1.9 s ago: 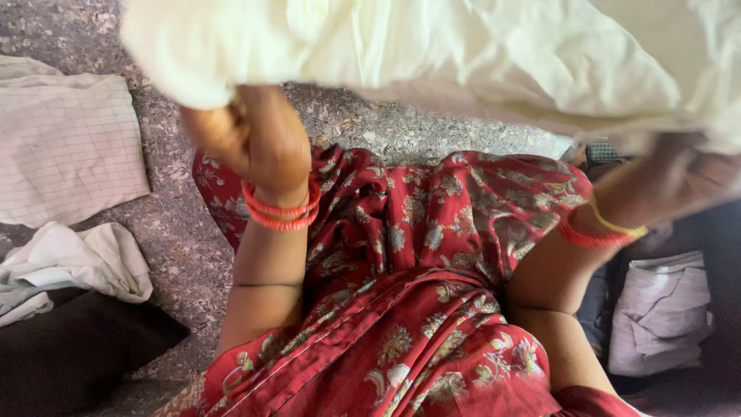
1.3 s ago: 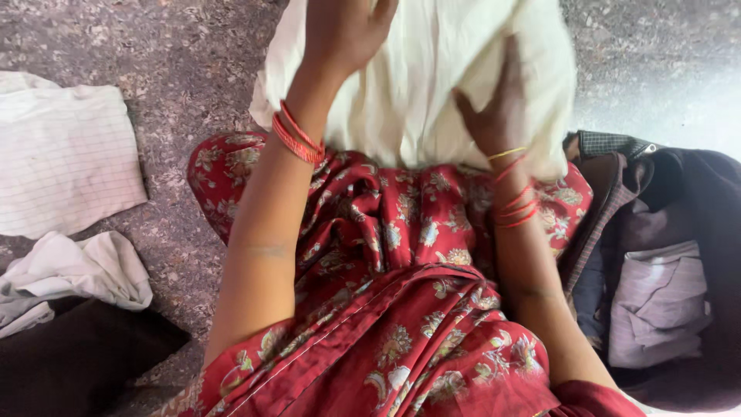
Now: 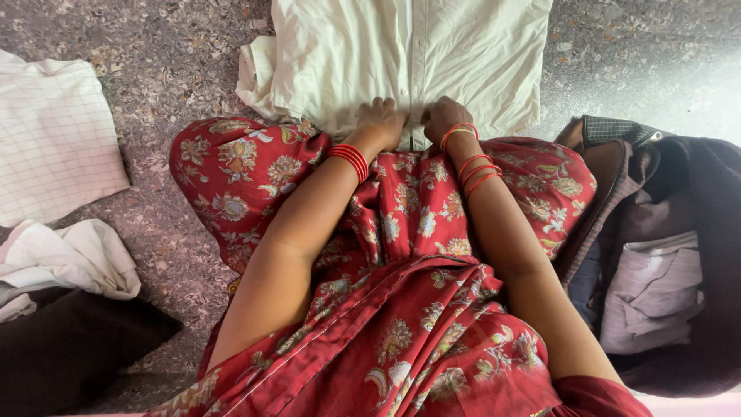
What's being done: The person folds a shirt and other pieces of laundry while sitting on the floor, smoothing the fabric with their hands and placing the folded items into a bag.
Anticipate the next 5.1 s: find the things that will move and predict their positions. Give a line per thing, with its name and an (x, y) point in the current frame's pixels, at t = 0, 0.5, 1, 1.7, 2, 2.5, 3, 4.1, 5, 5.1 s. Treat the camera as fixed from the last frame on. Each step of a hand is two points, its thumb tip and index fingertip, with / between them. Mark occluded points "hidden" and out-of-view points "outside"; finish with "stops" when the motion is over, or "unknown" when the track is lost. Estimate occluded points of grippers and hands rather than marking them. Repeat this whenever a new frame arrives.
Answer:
left hand: (388, 134)/(395, 123) (395, 112)/(401, 94) (390, 104)/(396, 94) (406, 96)/(409, 94) (406, 95)/(406, 93) (405, 94)/(406, 87) (402, 96)/(397, 77) (401, 103)/(407, 94) (405, 104)/(400, 97) (406, 101)/(399, 98)
right hand: (430, 126)/(425, 121) (405, 113)/(403, 82) (423, 114)/(422, 82) (413, 99)/(418, 100) (413, 101)/(417, 97) (411, 103)/(418, 102) (408, 102)/(418, 100) (412, 108)/(424, 98) (419, 108)/(428, 95) (423, 100)/(428, 96)

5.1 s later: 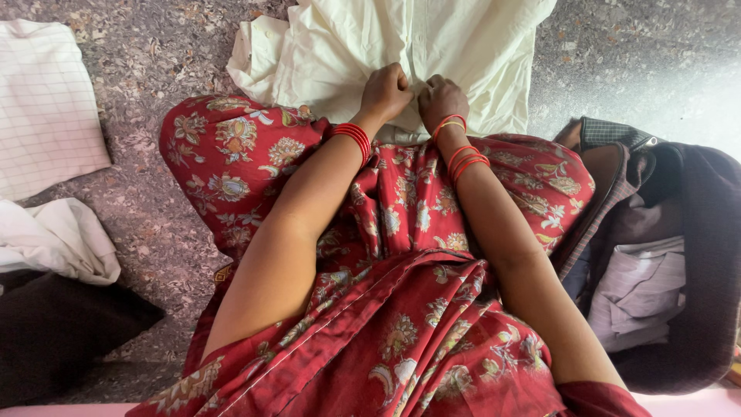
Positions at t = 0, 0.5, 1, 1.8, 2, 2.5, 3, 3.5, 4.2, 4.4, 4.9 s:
left hand: (408, 90)/(401, 86) (412, 79)/(409, 78) (411, 79)/(408, 76) (406, 78)/(400, 59) (407, 76)/(402, 61) (414, 108)/(416, 87) (414, 100)/(408, 98) (420, 90)/(410, 92) stops
right hand: (425, 89)/(431, 86) (418, 90)/(424, 80) (421, 82)/(418, 79) (414, 86)/(421, 81) (418, 84)/(421, 78) (430, 78)/(438, 62) (419, 103)/(436, 76) (418, 91)/(420, 88) (421, 96)/(419, 90) (423, 94)/(425, 82) (424, 95)/(425, 78)

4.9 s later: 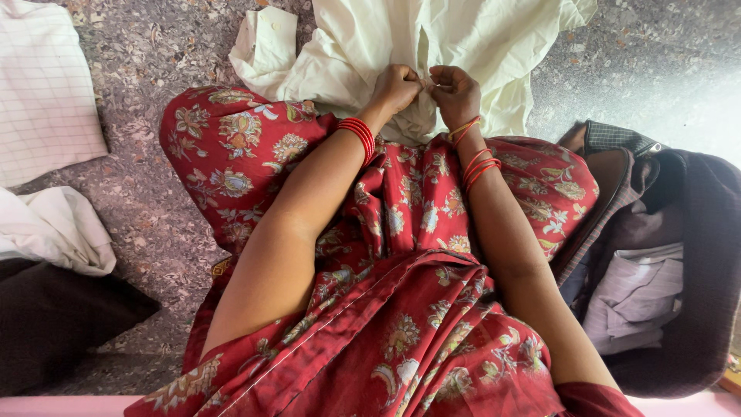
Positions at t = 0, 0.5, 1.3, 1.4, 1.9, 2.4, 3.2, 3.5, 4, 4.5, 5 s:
left hand: (423, 83)/(417, 87) (428, 82)/(420, 88) (419, 82)/(420, 87) (417, 82)/(419, 86) (416, 77)/(421, 79) (420, 112)/(420, 112) (407, 66)/(406, 63) (412, 73)/(405, 62) (415, 63)/(408, 59) (425, 70)/(414, 49) (419, 69)/(411, 51)
right hand: (432, 88)/(435, 71) (436, 79)/(440, 70) (425, 83)/(434, 66) (422, 84)/(431, 65) (419, 84)/(437, 55) (433, 73)/(445, 62) (428, 79)/(422, 75) (435, 83)/(445, 70) (437, 75)/(446, 60) (433, 75)/(441, 60) (431, 76)/(441, 64)

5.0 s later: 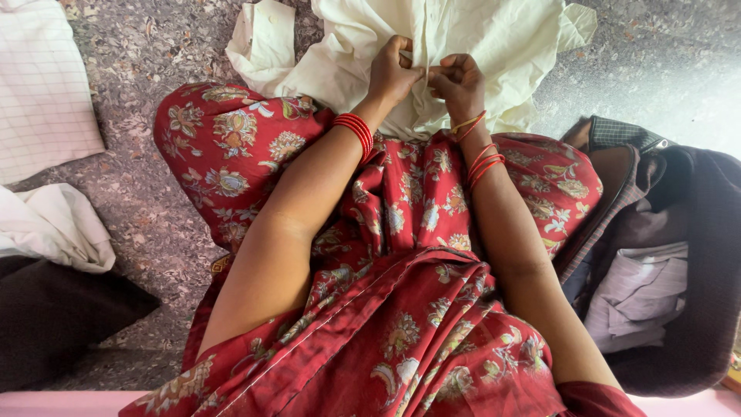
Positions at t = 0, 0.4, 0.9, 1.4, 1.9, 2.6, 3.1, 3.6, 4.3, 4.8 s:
cream button-up shirt: (425, 53) (427, 51) (429, 47) (434, 44) (449, 37) (443, 41) (444, 47) (439, 49) (446, 45) (452, 32)
left hand: (422, 68)/(414, 49) (422, 65)/(418, 51) (423, 68)/(417, 49) (426, 68)/(418, 44) (439, 117)/(443, 100) (416, 25)/(415, 45) (429, 31)/(422, 44) (417, 24)/(429, 20) (427, 32)/outside (464, 49)/(440, 36)
right hand: (434, 74)/(445, 62) (425, 76)/(440, 62) (428, 72)/(438, 59) (435, 75)/(444, 61) (451, 54)/(482, 27) (448, 67)/(466, 33) (456, 65)/(462, 41) (464, 64)/(479, 39) (484, 42)/(467, 64) (460, 56)/(467, 48)

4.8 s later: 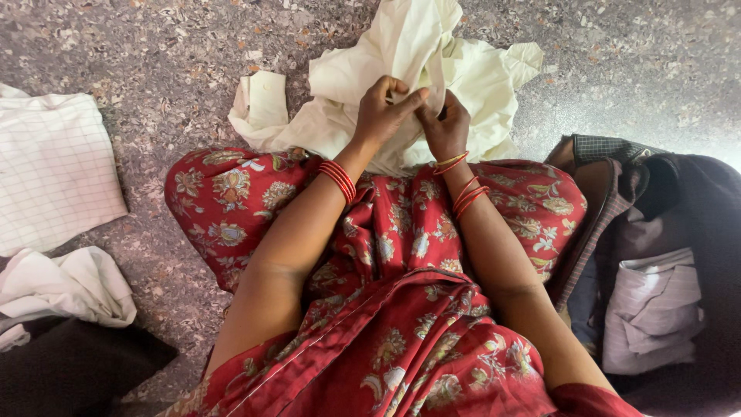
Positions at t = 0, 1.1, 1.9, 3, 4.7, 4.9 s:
cream button-up shirt: (411, 83) (411, 81) (408, 84) (405, 84) (256, 24) (298, 29)
left hand: (422, 95)/(403, 88) (413, 96)/(412, 100) (407, 101)/(402, 107) (402, 105)/(407, 108) outside (249, 7)/outside
right hand: (422, 101)/(427, 94) (422, 100)/(426, 96) (422, 103)/(417, 94) (406, 111)/(409, 105) (631, 53)/(659, 48) (663, 76)/(698, 64)

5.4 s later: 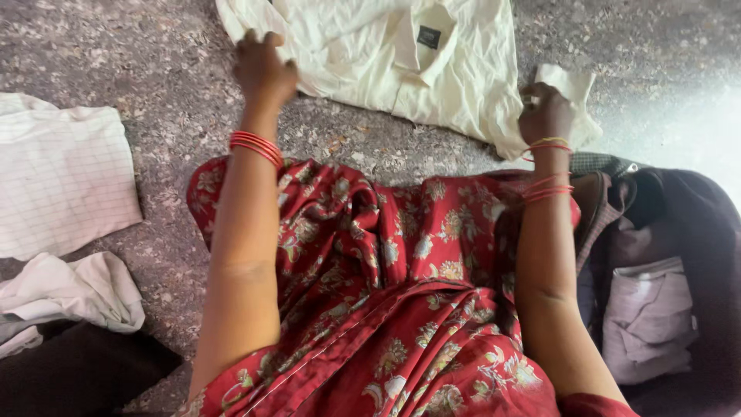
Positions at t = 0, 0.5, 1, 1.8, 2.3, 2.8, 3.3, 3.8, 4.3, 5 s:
cream button-up shirt: (399, 52) (396, 45) (382, 38) (489, 79) (437, 85) (431, 71) (409, 65) (409, 68) (419, 79) (420, 67)
left hand: (289, 64)/(275, 44) (344, 91)/(333, 61) (177, 10)/outside unknown
right hand: (533, 104)/(526, 91) (492, 98)/(513, 73) (538, 109)/(548, 103) (717, 101)/outside (371, 211)/(350, 166) (491, 114)/(504, 88) (477, 107)/(498, 76) (512, 84)/(519, 81) (480, 158)/(488, 127) (547, 105)/(549, 107)

